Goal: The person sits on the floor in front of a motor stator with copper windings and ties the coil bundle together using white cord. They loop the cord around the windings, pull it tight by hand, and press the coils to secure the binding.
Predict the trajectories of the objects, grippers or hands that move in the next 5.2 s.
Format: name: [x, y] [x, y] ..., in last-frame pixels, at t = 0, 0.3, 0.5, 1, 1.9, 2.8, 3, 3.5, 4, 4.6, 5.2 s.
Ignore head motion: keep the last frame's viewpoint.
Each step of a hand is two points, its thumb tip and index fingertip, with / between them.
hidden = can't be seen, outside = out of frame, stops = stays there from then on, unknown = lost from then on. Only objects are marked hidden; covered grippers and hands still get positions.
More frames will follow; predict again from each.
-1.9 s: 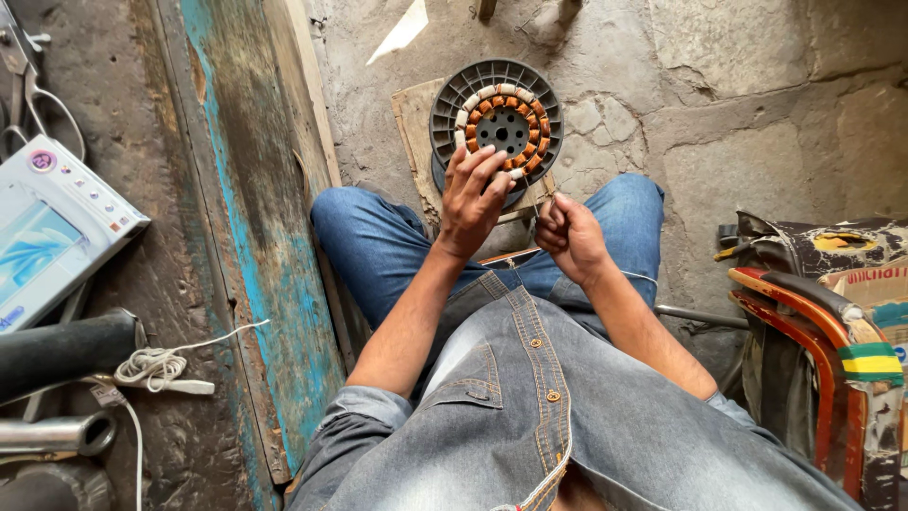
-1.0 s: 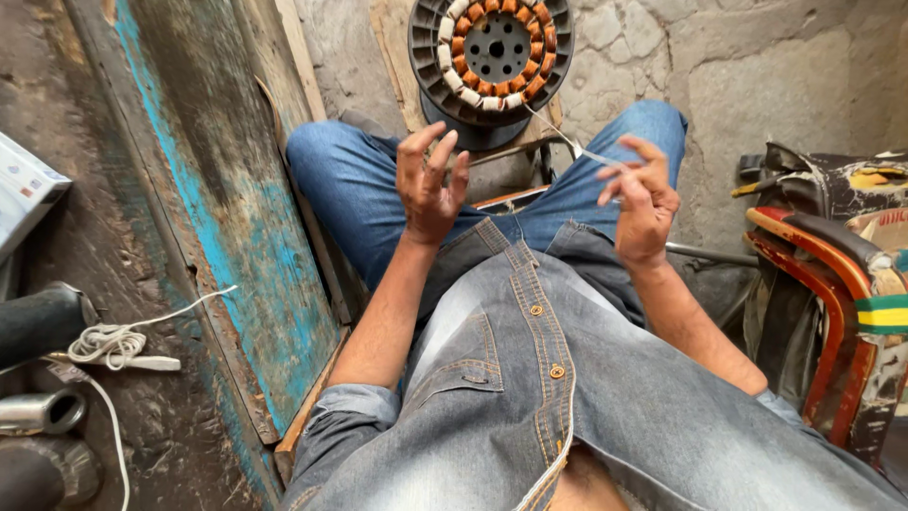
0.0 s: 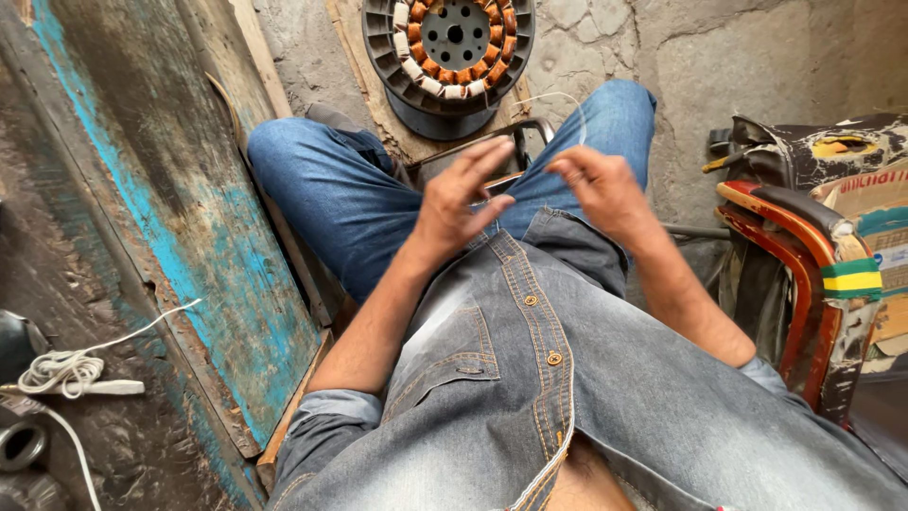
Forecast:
white binding cord: [575, 111] [530, 182] [509, 162] [511, 177] [504, 177] [502, 166] [507, 162] [518, 155] [527, 127] [526, 111] [508, 93]
left hand: [508, 200]/[505, 143] [519, 196]/[520, 165] [445, 160]/[449, 156] [498, 179]/[492, 174] [494, 179]/[484, 176] [490, 177]/[487, 150] [487, 174]/[491, 160] [498, 169]/[502, 165] [504, 144]/[510, 159] [491, 134]/[503, 139] [478, 156]/[470, 153]
right hand: [559, 162]/[554, 160] [544, 160]/[542, 149] [572, 178]/[570, 175] [527, 180]/[526, 178] [521, 176]/[537, 172] [513, 171]/[506, 160] [519, 170]/[514, 160] [525, 160]/[522, 150] [543, 120]/[542, 112] [553, 95]/[556, 87] [534, 38]/[528, 31]

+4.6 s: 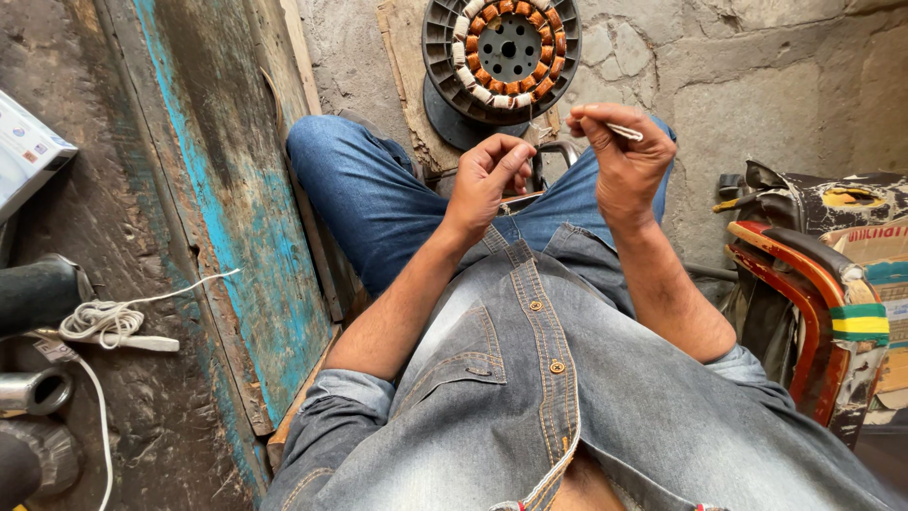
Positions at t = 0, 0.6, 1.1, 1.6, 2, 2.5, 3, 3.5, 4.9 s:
white binding cord: [556, 131] [538, 115] [540, 117] [541, 112] [525, 122] [525, 125] [522, 126] [519, 129] [511, 129]
left hand: [519, 150]/[529, 156] [499, 173]/[492, 170] [502, 172]/[497, 159] [550, 151]/[551, 123] [509, 147]/[517, 173] [513, 154]/[522, 176] [508, 159]/[517, 175] [502, 162]/[511, 176] [491, 162]/[500, 176]
right hand: [585, 117]/[589, 110] [572, 64]/[569, 56] [567, 62]/[562, 58] [572, 56]/[565, 56] [568, 59]/[563, 57] [566, 66]/[560, 66] [574, 68]/[564, 68] [560, 53]/[552, 51] [554, 45]/[542, 37]

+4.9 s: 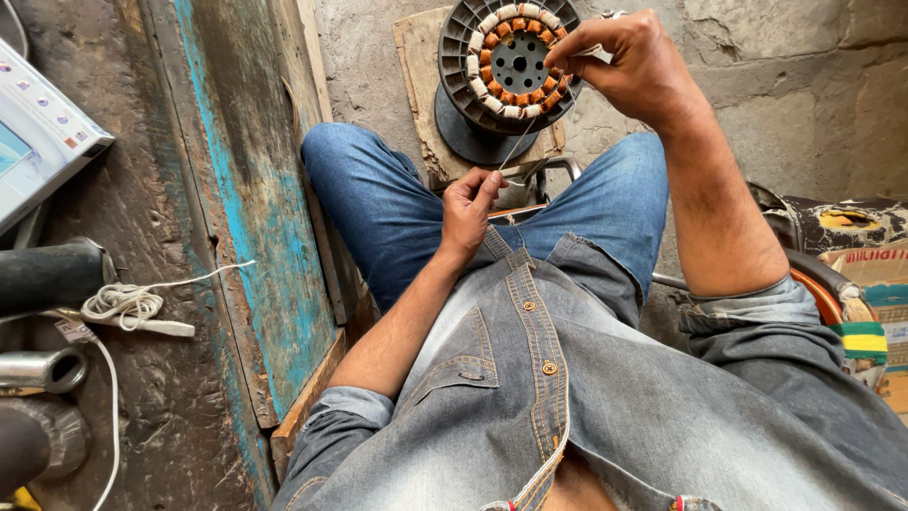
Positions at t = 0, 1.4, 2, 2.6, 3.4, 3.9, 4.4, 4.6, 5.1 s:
left hand: [497, 173]/[505, 187] [492, 176]/[500, 189] [499, 177]/[501, 181] [507, 184]/[508, 189] [514, 197]/[510, 200] [521, 197]/[521, 202] [514, 190]/[514, 198] [512, 189]/[511, 197] [508, 186]/[508, 192]
right hand: [561, 63]/[550, 55] [570, 78]/[563, 74] [548, 58]/[540, 60] [550, 71]/[542, 70] [550, 80]/[542, 78] [534, 76]/[528, 74] [535, 87]/[532, 72] [532, 88]/[538, 80] [546, 88]/[548, 82]

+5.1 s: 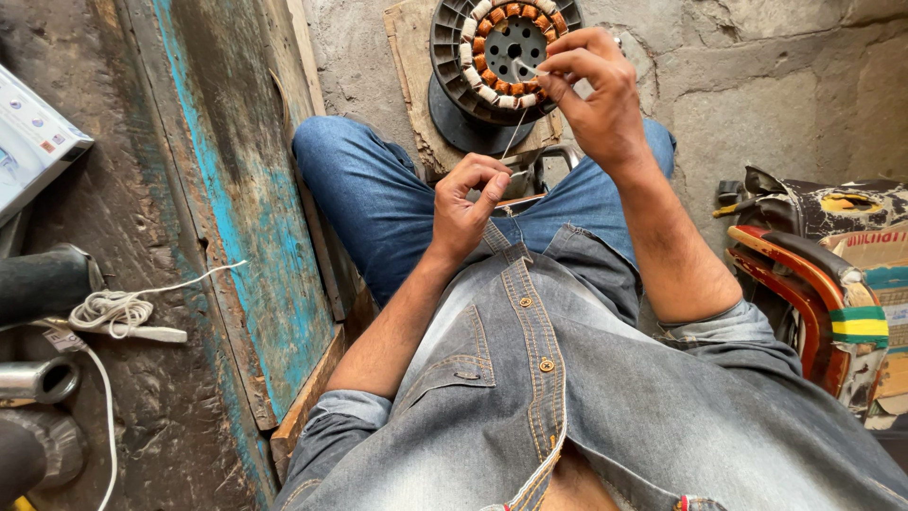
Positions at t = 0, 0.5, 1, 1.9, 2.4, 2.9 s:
white binding cord: [519, 122] [547, 88] [552, 89] [574, 140] [588, 164] [567, 140]
left hand: [506, 177]/[506, 184] [498, 174]/[499, 183] [488, 171]/[490, 181] [495, 178]/[494, 181] [500, 188]/[490, 191] [507, 195]/[502, 198]
right hand: [543, 75]/[544, 69] [550, 130]/[560, 133] [547, 127]/[544, 156] [684, 228]/[685, 238] [663, 294]/[676, 295] [606, 191]/[613, 166]

